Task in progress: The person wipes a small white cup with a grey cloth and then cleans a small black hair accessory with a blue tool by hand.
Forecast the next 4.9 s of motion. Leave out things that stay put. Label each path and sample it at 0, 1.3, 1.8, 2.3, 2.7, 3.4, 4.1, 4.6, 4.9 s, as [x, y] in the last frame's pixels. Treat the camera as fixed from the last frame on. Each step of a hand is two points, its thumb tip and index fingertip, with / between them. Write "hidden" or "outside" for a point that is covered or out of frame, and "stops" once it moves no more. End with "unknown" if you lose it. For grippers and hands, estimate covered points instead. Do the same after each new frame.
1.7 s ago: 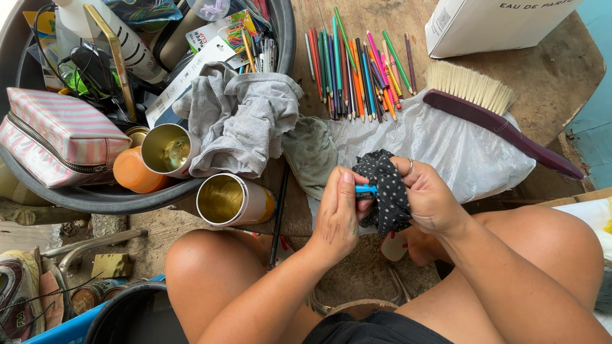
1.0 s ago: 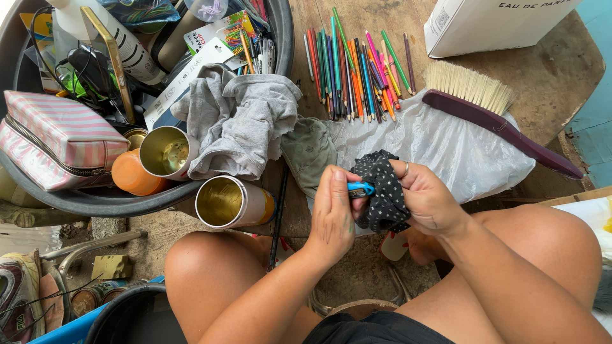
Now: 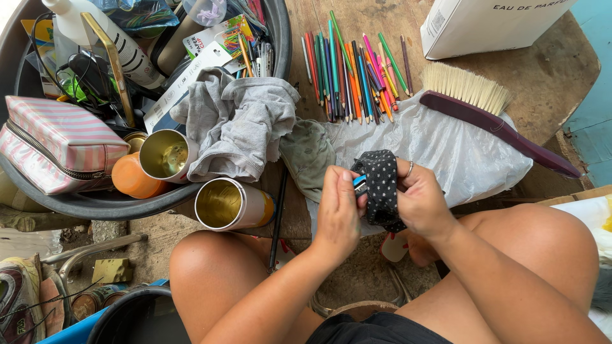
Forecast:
small blue and black tool: [360, 184] [360, 195] [354, 200] [350, 200] [352, 201] [347, 202] [345, 203] stops
black polka-dot cloth: [381, 189] [382, 181] [375, 186] [372, 185] [373, 187] [364, 184] stops
left hand: [345, 173]/[357, 184] [360, 178]/[372, 179] [361, 186]/[371, 181] [362, 190]/[372, 180] [360, 179]/[354, 202] [358, 183]/[354, 205] [358, 191]/[363, 205] [359, 192]/[356, 212] [358, 190]/[357, 209]
right hand: [373, 189]/[364, 179] [367, 206]/[370, 197] [372, 195]/[369, 193] [371, 195]/[370, 194] [375, 193]/[365, 196] [366, 194]/[356, 193] [364, 197]/[359, 196] [366, 200]/[354, 203] [366, 200]/[355, 197]

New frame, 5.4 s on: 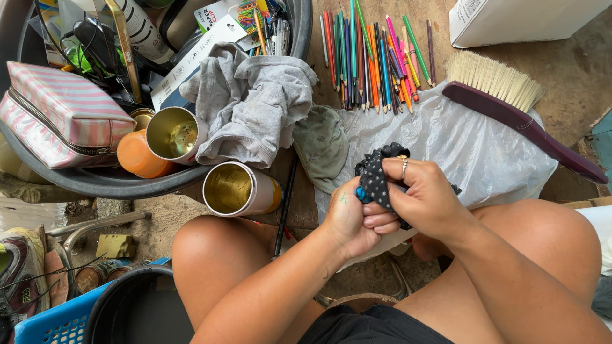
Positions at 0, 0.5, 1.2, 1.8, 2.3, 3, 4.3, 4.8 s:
left hand: [375, 175]/[368, 195] [378, 179]/[363, 201] [373, 174]/[381, 181] [371, 179]/[372, 178] [361, 172]/[375, 172] [362, 177]/[363, 177] [362, 172]/[373, 163] [357, 169]/[372, 170]
right hand: [378, 182]/[371, 184] [380, 182]/[375, 192] [390, 190]/[378, 191] [381, 205]/[379, 202] [386, 184]/[374, 181] [383, 197]/[384, 202] [382, 185]/[370, 178] [378, 185]/[376, 190]

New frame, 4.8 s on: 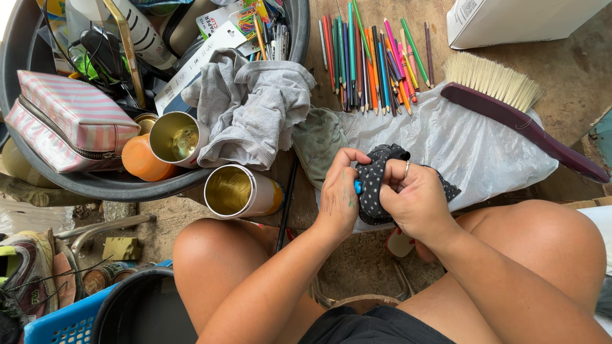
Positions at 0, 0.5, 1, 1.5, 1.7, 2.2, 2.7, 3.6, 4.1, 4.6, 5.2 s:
small blue and black tool: [358, 186] [351, 186] [350, 194] [355, 181] [361, 165] [369, 173] [373, 173] [369, 172] [370, 181] [374, 181] [366, 169]
black polka-dot cloth: [379, 181] [384, 187] [377, 186] [387, 183] [402, 172] [395, 182] [400, 181] [405, 175] [403, 182] [395, 186] [397, 180]
left hand: [352, 170]/[367, 171] [363, 174]/[376, 166] [363, 172]/[379, 170] [352, 159]/[359, 154] [342, 153]/[352, 150] [381, 187]/[367, 162] [381, 180]/[369, 165] [377, 177]/[366, 163] [374, 187]/[369, 170] [378, 193]/[374, 172] [373, 181]/[367, 152]
right hand: [373, 185]/[371, 191] [379, 181]/[369, 179] [375, 188]/[366, 186] [378, 163]/[370, 167] [414, 149]/[398, 147] [388, 171]/[379, 165] [400, 164]/[391, 160] [419, 146]/[413, 149] [411, 171]/[408, 170] [397, 179]/[389, 178] [421, 146]/[404, 139]

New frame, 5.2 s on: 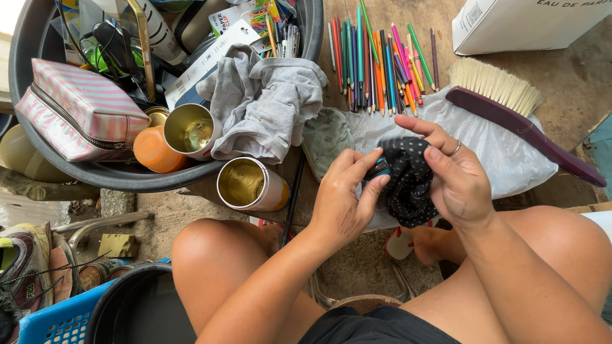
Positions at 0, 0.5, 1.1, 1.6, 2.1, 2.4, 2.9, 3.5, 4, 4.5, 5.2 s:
black polka-dot cloth: [407, 180] [406, 190] [392, 195] [395, 192] [396, 190] [399, 191] [410, 193] [404, 193] [389, 190] [397, 178] [394, 185]
left hand: [385, 179]/[379, 151] [386, 185]/[372, 165] [370, 180]/[376, 158] [376, 184]/[381, 164] [375, 179]/[381, 161] [378, 178]/[381, 160] [387, 181]/[386, 161] [370, 165]/[386, 147] [362, 161]/[374, 156] stops
right hand: [432, 148]/[415, 140] [417, 165]/[413, 166] [386, 182]/[386, 175] [392, 175]/[393, 172] [387, 172]/[403, 157] [393, 161]/[411, 146] [410, 174]/[405, 159] [394, 173]/[397, 162] [388, 168]/[388, 162] [387, 176]/[388, 172] [391, 171]/[395, 168]

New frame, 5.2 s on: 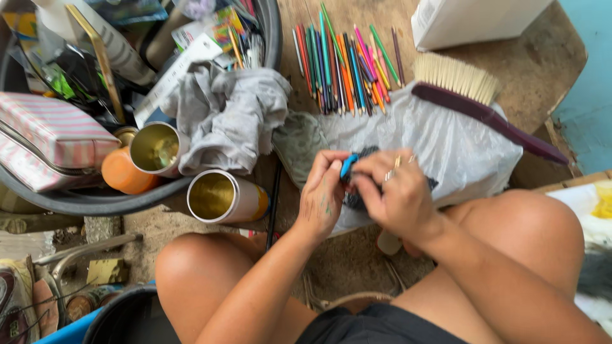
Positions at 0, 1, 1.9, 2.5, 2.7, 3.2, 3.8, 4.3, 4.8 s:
small blue and black tool: [348, 166] [352, 170] [352, 166] [345, 162] [346, 163] [347, 162] [352, 162] [348, 161] [311, 160]
black polka-dot cloth: [363, 183] [374, 189] [381, 186] [383, 186] [382, 188] [367, 190] [384, 186] [382, 194] [373, 194]
left hand: [335, 162]/[346, 157] [339, 168]/[350, 161] [342, 166]/[351, 151] [335, 161]/[346, 144] [329, 158]/[342, 156] [339, 163]/[337, 152] [347, 164]/[344, 155] [339, 160]/[343, 154] [306, 163]/[306, 141]
right hand: [360, 170]/[363, 167] [363, 189]/[364, 184] [376, 168]/[379, 163] [376, 166]/[375, 161] [377, 164]/[376, 156] [366, 171]/[364, 165] [390, 150]/[386, 145] [373, 163]/[374, 154] [371, 168]/[361, 161]

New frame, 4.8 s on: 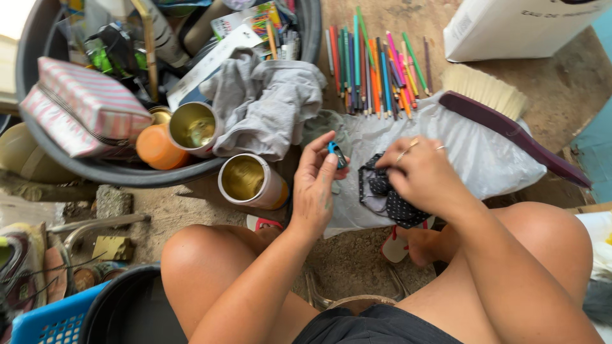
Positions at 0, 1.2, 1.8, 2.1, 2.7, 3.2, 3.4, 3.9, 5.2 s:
small blue and black tool: [337, 155] [315, 143] [337, 143] [347, 143] [344, 145] [337, 148] [341, 149] [354, 153] [350, 164]
black polka-dot cloth: [392, 194] [385, 205] stops
light grey cloth: [265, 104] [387, 55] [335, 152] [376, 136] [362, 167] [381, 165] [352, 158] [374, 190] [378, 186]
left hand: [332, 156]/[333, 136] [311, 149]/[312, 130] [341, 151]/[355, 145] [334, 150]/[338, 131] [343, 153]/[347, 154] [322, 143]/[338, 136] [332, 145]/[341, 142] [362, 164]/[355, 149] [355, 177]/[357, 156]
right hand: [393, 168]/[384, 161] [438, 47]/[415, 36] [340, 149]/[341, 133] [407, 121]/[375, 122] [355, 159]/[354, 150] [400, 143]/[395, 130] [346, 156]/[350, 148] [373, 145]/[365, 134] [359, 207]/[360, 176]

